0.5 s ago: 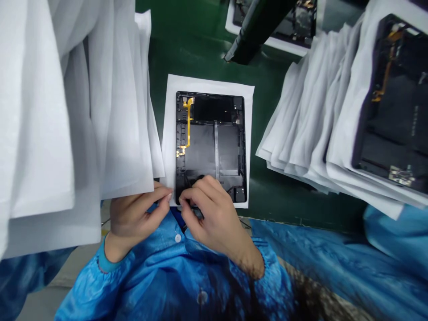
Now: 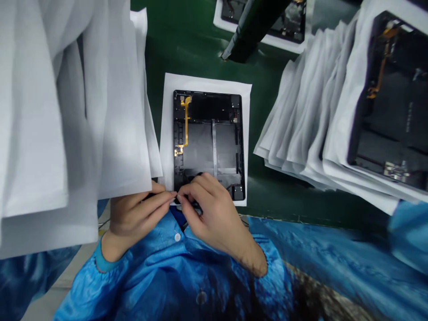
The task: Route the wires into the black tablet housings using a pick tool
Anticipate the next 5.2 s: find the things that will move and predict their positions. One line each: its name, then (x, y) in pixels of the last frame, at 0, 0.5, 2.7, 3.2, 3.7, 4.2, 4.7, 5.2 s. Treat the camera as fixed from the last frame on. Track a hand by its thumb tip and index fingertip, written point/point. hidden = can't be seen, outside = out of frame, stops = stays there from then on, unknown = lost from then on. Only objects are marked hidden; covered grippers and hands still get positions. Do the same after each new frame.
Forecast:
right hand: (184, 195)/(178, 201) (184, 194)/(178, 198) (190, 203)/(193, 204) (191, 197)/(187, 211) (190, 194)/(185, 202) (185, 193)/(182, 202) stops

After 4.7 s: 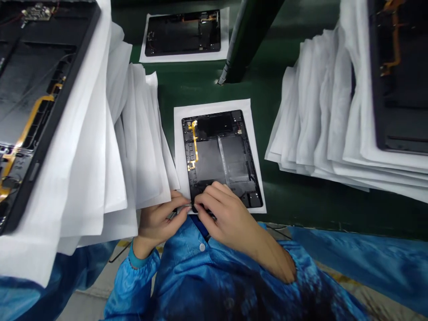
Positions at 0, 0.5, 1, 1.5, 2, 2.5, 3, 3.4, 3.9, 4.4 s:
black pick tool: (209, 213) (212, 213) (225, 210) (239, 234) (227, 231) stops
left hand: (185, 205)/(190, 202) (188, 205)/(193, 204) (189, 205)/(193, 205) (190, 204)/(194, 206) (190, 206)/(194, 206) (189, 206)/(195, 205) (189, 207)/(196, 205) (182, 202)/(183, 204) (195, 200)/(189, 207) (200, 201)/(191, 206)
right hand: (199, 202)/(197, 210) (199, 202)/(197, 208) (209, 207)/(202, 195) (218, 225)/(206, 208) (210, 221)/(208, 215) (209, 218)/(206, 213) stops

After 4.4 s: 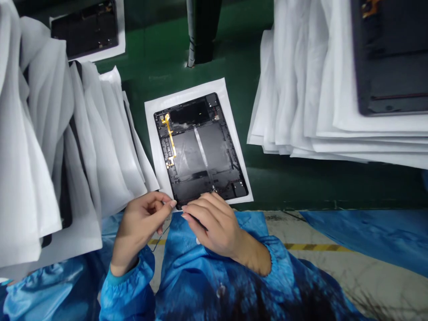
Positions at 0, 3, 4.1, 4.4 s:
thin black wire: (164, 230) hidden (172, 223) (174, 223)

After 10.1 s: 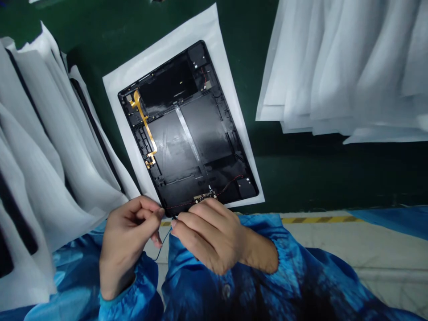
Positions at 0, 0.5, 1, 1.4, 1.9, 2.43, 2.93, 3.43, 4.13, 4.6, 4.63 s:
black pick tool: (189, 244) (188, 249) (190, 248) (194, 239) (200, 236) (208, 235) (214, 234) (212, 234) (205, 234) (215, 240) (215, 240)
thin black wire: (164, 240) (159, 245) (154, 253) hidden hidden hidden hidden hidden hidden hidden hidden
left hand: (164, 209)/(158, 215) (164, 210)/(159, 217) (147, 215)/(148, 218) (165, 215)/(168, 209) (166, 213)/(172, 210) (168, 214)/(175, 211) (169, 215)/(178, 210) (169, 213)/(177, 207) (173, 215)/(182, 205) (174, 215)/(184, 202) (175, 215)/(185, 202)
right hand: (177, 233)/(173, 224) (174, 229)/(173, 225) (182, 233)/(177, 232) (181, 235)/(172, 231) (191, 232)/(179, 227) (200, 232)/(186, 224) (206, 230)/(188, 222) (201, 229)/(185, 221) (189, 223)/(178, 222) (206, 229)/(185, 223) (206, 228)/(185, 223)

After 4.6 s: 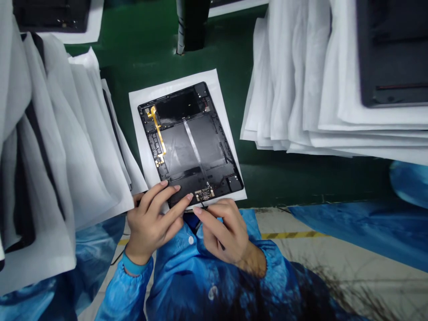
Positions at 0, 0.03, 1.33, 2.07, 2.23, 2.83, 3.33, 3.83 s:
black pick tool: (215, 223) (215, 223) (203, 230) (207, 231) (212, 229) (197, 210) (190, 210) (191, 205)
left hand: (177, 209)/(188, 196) (178, 209)/(189, 196) (172, 208)/(177, 204) (176, 206)/(182, 202) (177, 206)/(183, 201) (170, 210)/(180, 203) (170, 210)/(179, 204) (170, 213)/(174, 212)
right hand: (206, 217)/(192, 209) (206, 217)/(192, 209) (198, 216)/(191, 208) (200, 217)/(191, 209) (199, 218)/(190, 210) (186, 205)/(175, 208) (180, 206)/(171, 209) (181, 199)/(173, 204)

